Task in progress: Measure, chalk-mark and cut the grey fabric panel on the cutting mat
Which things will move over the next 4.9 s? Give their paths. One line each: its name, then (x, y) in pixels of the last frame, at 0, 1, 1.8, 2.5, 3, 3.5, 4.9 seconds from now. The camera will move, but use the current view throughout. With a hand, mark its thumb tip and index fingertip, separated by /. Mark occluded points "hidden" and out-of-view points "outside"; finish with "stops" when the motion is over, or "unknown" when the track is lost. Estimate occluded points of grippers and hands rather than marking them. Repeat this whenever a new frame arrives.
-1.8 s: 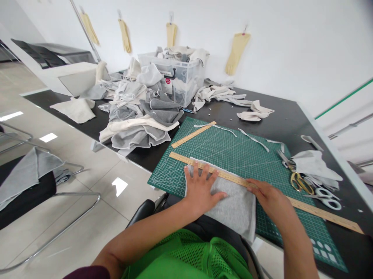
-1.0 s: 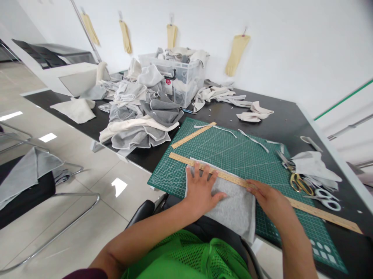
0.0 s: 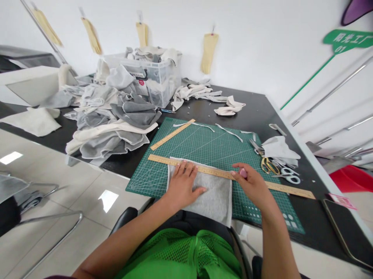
pink tailor's chalk: (243, 173) (231, 169) (229, 169) (228, 169) (228, 168) (231, 169) hidden
left hand: (205, 190)/(198, 167) (209, 198)/(199, 167) (207, 198)/(199, 168) unknown
right hand: (233, 172)/(232, 166) (235, 168)/(228, 168) (231, 168)/(226, 169) (231, 167)/(227, 169) (231, 168)/(227, 168) (233, 168)/(228, 168) (239, 180)/(236, 177)

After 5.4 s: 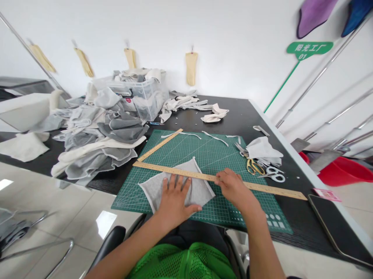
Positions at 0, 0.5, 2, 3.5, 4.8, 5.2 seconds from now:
long wooden ruler: (209, 177) (203, 184) (198, 172) (202, 176) (203, 178) (205, 178)
grey fabric panel: (178, 188) (177, 196) (185, 197) stops
left hand: (200, 208)/(191, 180) (191, 191)/(182, 177) (201, 216)/(202, 186) (204, 213)/(198, 179) (205, 211)/(198, 179) (205, 209)/(198, 179)
right hand: (219, 180)/(217, 181) (209, 188)/(208, 189) (208, 176)/(211, 175) (216, 181)/(216, 180) (217, 182)/(219, 182) (217, 183)/(220, 184)

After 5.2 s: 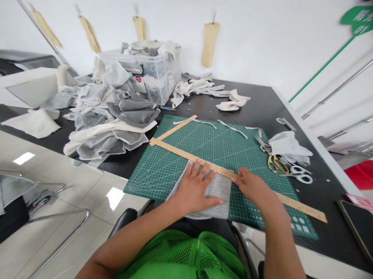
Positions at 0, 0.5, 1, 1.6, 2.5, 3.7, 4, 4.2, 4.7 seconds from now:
right hand: (235, 177)/(237, 179) (236, 178)/(236, 178) (236, 178)/(235, 177) (235, 178)/(235, 177) (235, 179)/(235, 177) (236, 181)/(235, 172) (226, 172)/(224, 171) (217, 171)/(218, 174) (218, 170)/(219, 170)

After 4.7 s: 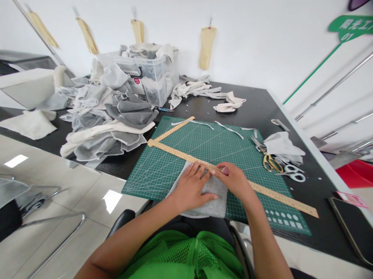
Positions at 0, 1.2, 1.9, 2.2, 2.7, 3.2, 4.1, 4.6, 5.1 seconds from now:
pink tailor's chalk: (224, 170) (229, 166) (232, 168) (232, 168) (232, 168) (231, 168) (212, 169) stops
left hand: (218, 199)/(212, 171) (218, 202)/(212, 172) (219, 208)/(212, 172) (219, 210)/(211, 172) (219, 210)/(212, 172) (219, 210)/(212, 172) (220, 210)/(211, 168) (208, 182)/(212, 169) unknown
right hand: (215, 170)/(216, 169) (230, 164)/(229, 163) (234, 165)/(232, 165) (233, 165)/(231, 165) (234, 165)/(232, 165) (232, 166)/(231, 166) (213, 166)/(211, 168) stops

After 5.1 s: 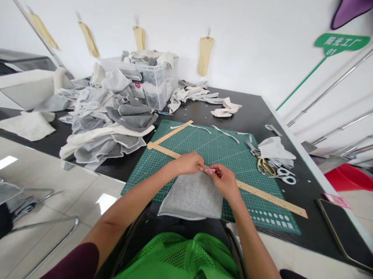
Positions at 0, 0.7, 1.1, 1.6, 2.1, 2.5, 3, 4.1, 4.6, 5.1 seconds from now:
long wooden ruler: (214, 174) (213, 172) (210, 170) (210, 171) (212, 173) (211, 172) (215, 172) (221, 175) stops
pink tailor's chalk: (210, 170) (201, 170) hidden hidden hidden hidden (208, 169) (205, 164) (198, 171) hidden
right hand: (209, 170)/(208, 171) (204, 171)/(200, 168) (201, 173)/(196, 172) (201, 174)/(197, 175) (223, 184)/(217, 184) (232, 186)/(226, 184) (207, 169)/(206, 168) (215, 169)/(210, 171) stops

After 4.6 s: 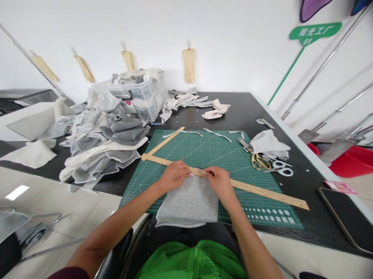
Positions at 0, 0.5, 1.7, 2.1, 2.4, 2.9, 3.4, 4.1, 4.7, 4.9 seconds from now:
long wooden ruler: (214, 177) (215, 177) (215, 177) (215, 177) (215, 177) (214, 177) (217, 171) (215, 167) (214, 169) (211, 169)
grey fabric panel: (189, 200) (189, 200) (189, 200) (189, 200) (189, 200) (189, 199) (184, 195) (185, 179) (185, 188) (183, 193)
pink tailor's chalk: (191, 175) hidden (185, 173) (186, 172) (172, 167) (189, 192) (189, 176) (184, 151) (187, 179) (182, 187)
left hand: (191, 174)/(192, 175) (187, 176)/(192, 175) (182, 173)/(186, 174) (181, 172)/(186, 173) (167, 167)/(173, 168) (189, 194)/(191, 198) (191, 173)/(189, 178) (183, 147)/(185, 153) (188, 175)/(189, 181) (182, 183)/(182, 188)
right hand: (206, 171)/(202, 174) (206, 171)/(202, 174) (207, 171)/(203, 174) (207, 171)/(203, 174) (206, 171)/(203, 174) (205, 174)/(204, 170) (213, 170)/(213, 168) (218, 167)/(218, 166) (213, 170)/(216, 165) (211, 171)/(216, 169)

